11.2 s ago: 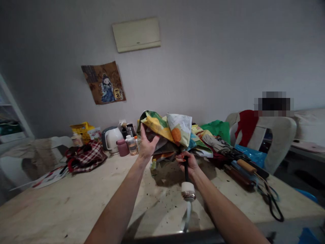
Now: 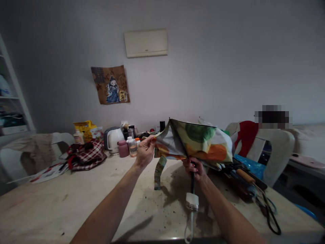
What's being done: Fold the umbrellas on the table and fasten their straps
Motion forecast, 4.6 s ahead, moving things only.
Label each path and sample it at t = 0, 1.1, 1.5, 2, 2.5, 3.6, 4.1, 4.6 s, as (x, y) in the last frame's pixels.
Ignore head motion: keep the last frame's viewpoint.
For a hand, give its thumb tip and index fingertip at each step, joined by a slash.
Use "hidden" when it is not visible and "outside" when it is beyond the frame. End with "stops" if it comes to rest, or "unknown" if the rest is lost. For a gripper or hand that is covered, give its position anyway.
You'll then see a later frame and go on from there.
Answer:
left hand: (157, 139)/(162, 140) (159, 139)/(159, 137) (170, 150)/(165, 158) (168, 158)/(163, 150) (171, 146)/(169, 150) (174, 145)/(173, 148) (173, 155)/(171, 159) (143, 122)/(139, 123)
right hand: (190, 159)/(191, 162) (191, 159)/(192, 164) (189, 161)/(190, 165) (191, 158)/(192, 161) (187, 160)/(188, 165) (185, 162)/(185, 166) (185, 163)/(185, 166) (190, 157)/(190, 160)

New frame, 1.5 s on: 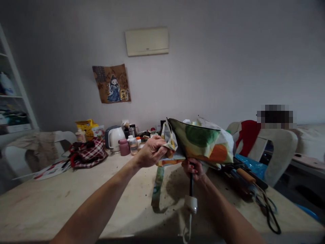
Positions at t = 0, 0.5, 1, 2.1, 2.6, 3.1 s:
left hand: (170, 148)/(165, 156) (168, 156)/(163, 149) (171, 144)/(169, 149) (174, 144)/(173, 146) (173, 153)/(171, 158) (143, 121)/(139, 122)

